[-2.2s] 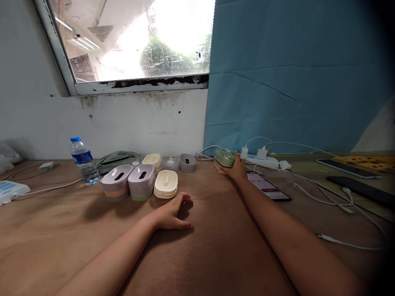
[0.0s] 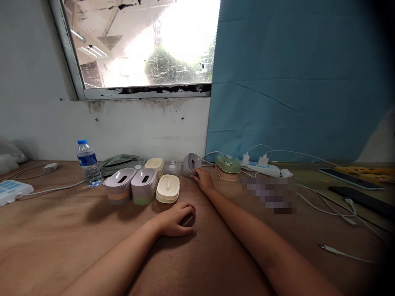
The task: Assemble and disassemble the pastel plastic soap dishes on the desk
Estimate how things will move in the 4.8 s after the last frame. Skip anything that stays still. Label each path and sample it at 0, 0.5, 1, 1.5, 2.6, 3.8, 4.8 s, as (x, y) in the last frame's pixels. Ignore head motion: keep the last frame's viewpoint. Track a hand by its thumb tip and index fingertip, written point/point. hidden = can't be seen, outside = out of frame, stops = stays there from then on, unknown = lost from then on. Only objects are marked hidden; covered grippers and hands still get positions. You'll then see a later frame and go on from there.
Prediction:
gray slotted soap dish insert: (193, 163) (203, 169) (223, 171) (235, 185) (225, 194) (231, 200) (217, 224)
gray slotted soap dish insert: (188, 169) (198, 173) (198, 177) (198, 182) (193, 171) stops
cream soap dish base: (168, 186) (168, 186) (168, 186) (168, 186) (169, 186) (178, 181) (217, 241)
left hand: (196, 235)/(198, 220) (202, 191)/(197, 186) (196, 183)/(196, 186) (211, 201)/(198, 186) (193, 203)/(197, 197) (178, 202)/(179, 196) (189, 229)/(195, 210)
right hand: (192, 175)/(192, 174) (205, 184)/(207, 183) (224, 186)/(228, 186) (243, 205)/(242, 200) (239, 212)/(232, 204) (241, 213)/(249, 205) (237, 247)/(231, 225)

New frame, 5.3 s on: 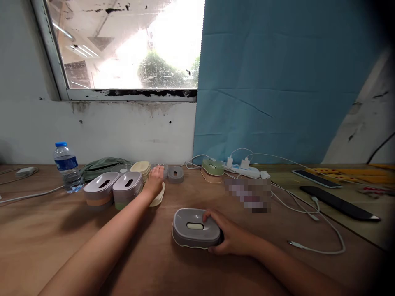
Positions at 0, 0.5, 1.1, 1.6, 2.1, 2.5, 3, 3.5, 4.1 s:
gray slotted soap dish insert: (196, 226) (196, 226) (193, 227) (193, 227) (193, 227) (193, 227) (192, 228) (193, 220) (195, 182)
cream soap dish base: (195, 244) (195, 244) (193, 246) (193, 246) (193, 246) (192, 245) (191, 247) (192, 236) hidden
clear lid with round sticker: (163, 170) (164, 171) (179, 179) (187, 199) (195, 214) (194, 218) (193, 220) (194, 213) (195, 177)
left hand: (158, 179)/(165, 171) (156, 172)/(163, 170) (162, 190)/(160, 179) (167, 204)/(167, 191) (173, 213)/(175, 198) (178, 237)/(181, 207) (177, 249)/(183, 213) (175, 226)/(174, 198) (170, 220)/(172, 210)
right hand: (214, 251)/(206, 223) (215, 253)/(205, 222) (209, 213)/(205, 200) (204, 214)/(210, 196) (208, 234)/(202, 201) (209, 243)/(201, 211) (211, 249)/(200, 213) (218, 243)/(199, 212) (198, 192)/(197, 179)

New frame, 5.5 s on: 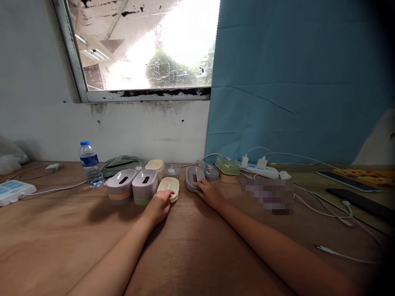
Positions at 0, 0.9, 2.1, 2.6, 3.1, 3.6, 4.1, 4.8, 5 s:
gray slotted soap dish insert: (194, 178) (220, 180) (213, 221) (210, 221) stops
cream soap dish base: (169, 187) (215, 223) (214, 241) (212, 240) stops
left hand: (169, 200)/(176, 195) (189, 227)/(192, 237) (195, 237)/(195, 209) (194, 238)/(191, 212) (193, 237)/(190, 211) (192, 237)/(191, 209) (191, 239)/(190, 213) (172, 175)/(178, 172) (174, 167)/(177, 163)
right hand: (196, 190)/(194, 186) (233, 200)/(231, 195) (238, 249)/(226, 227) (230, 246)/(223, 228) (229, 249)/(224, 229) stops

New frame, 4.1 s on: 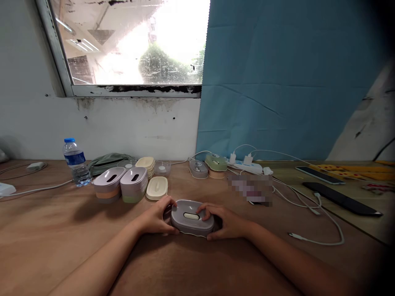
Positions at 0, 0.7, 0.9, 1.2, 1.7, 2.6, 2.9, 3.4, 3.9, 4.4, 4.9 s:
gray slotted soap dish insert: (192, 217) (193, 215) (193, 216) (193, 214) (193, 215) (193, 215) (193, 214) (193, 214) (195, 218) (193, 214) (192, 175)
cream soap dish base: (193, 234) (193, 231) (193, 232) (193, 230) (192, 230) (192, 230) (192, 230) (193, 230) (195, 235) (193, 224) hidden
clear lid with round sticker: (162, 168) (166, 167) (166, 163) (181, 164) (190, 199) (193, 207) (192, 206) (192, 206) (195, 209) (192, 202) (193, 168)
left hand: (177, 233)/(177, 208) (162, 172)/(168, 169) (164, 164)/(167, 160) (166, 163)/(157, 158) (170, 192)/(163, 188) (185, 221)/(181, 199) (185, 226)/(180, 199) (185, 227)/(182, 199) (184, 240)/(181, 200) (182, 220)/(174, 194) (172, 195)/(168, 190)
right hand: (211, 242)/(207, 224) (212, 241)/(207, 223) (212, 241)/(207, 223) (212, 235)/(206, 221) (208, 215)/(208, 190) (205, 227)/(200, 200) (207, 227)/(201, 201) (210, 232)/(202, 202) (217, 243)/(204, 205) (210, 222)/(201, 200) (203, 184)/(195, 181)

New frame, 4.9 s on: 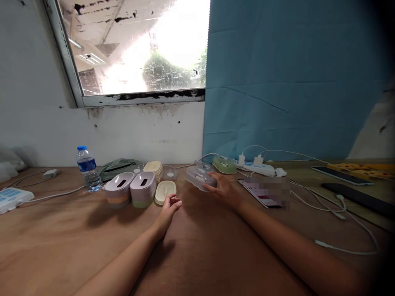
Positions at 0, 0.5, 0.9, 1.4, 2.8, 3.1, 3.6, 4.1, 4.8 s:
gray slotted soap dish insert: (201, 178) (206, 165) stops
clear lid with round sticker: (201, 172) (207, 160) stops
cream soap dish base: (165, 192) (165, 192) (165, 192) (165, 192) (165, 192) (165, 192) (167, 194) (172, 202) (200, 220)
clear lid with round sticker: (171, 173) (171, 173) (171, 173) (171, 173) (171, 173) (171, 173) (171, 173) (170, 172) (199, 172)
left hand: (181, 200)/(177, 195) (183, 204)/(180, 197) (184, 205)/(181, 197) (185, 207)/(181, 198) (187, 214)/(185, 203) (182, 212)/(187, 204) (171, 208)/(176, 195) (184, 217)/(183, 204) (190, 232)/(191, 210)
right hand: (212, 188)/(204, 185) (214, 172)/(205, 166) (209, 175)/(204, 167) (210, 175)/(204, 164) (223, 170)/(227, 160) (227, 166)/(233, 157) (183, 184)/(176, 179) (171, 176)/(170, 173) (212, 173)/(212, 176)

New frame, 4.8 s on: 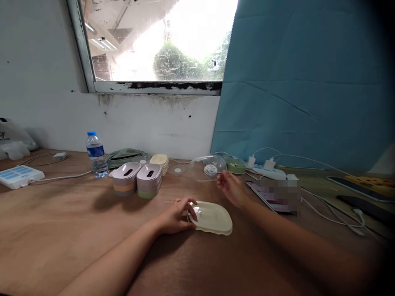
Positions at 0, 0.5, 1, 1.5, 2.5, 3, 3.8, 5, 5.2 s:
cream soap dish base: (210, 218) (215, 224) (215, 224) (215, 224) (215, 224) (227, 245) (222, 242) (218, 216) (215, 210)
clear lid with round sticker: (209, 169) (226, 184) (229, 187) (226, 186) (224, 187) (223, 186) (215, 214) (215, 196) (211, 191)
lilac slotted soap dish insert: (149, 173) (149, 173) (151, 173) (162, 170) (210, 216) (212, 224) (211, 223) (212, 203) (207, 198)
left hand: (196, 228)/(198, 207) (179, 195)/(182, 190) (157, 181)/(154, 172) (170, 186)/(167, 180) (194, 232)/(198, 202) (194, 241)/(200, 205) (194, 238)/(197, 200) (180, 188)/(183, 181) (179, 180)/(184, 175)
right hand: (224, 171)/(223, 174) (239, 188)/(242, 192) (238, 190)/(241, 193) (232, 195)/(237, 189) (229, 208)/(224, 193) (227, 201)/(232, 183) (227, 243)/(221, 207) (220, 217)/(219, 193) (216, 210)/(211, 196)

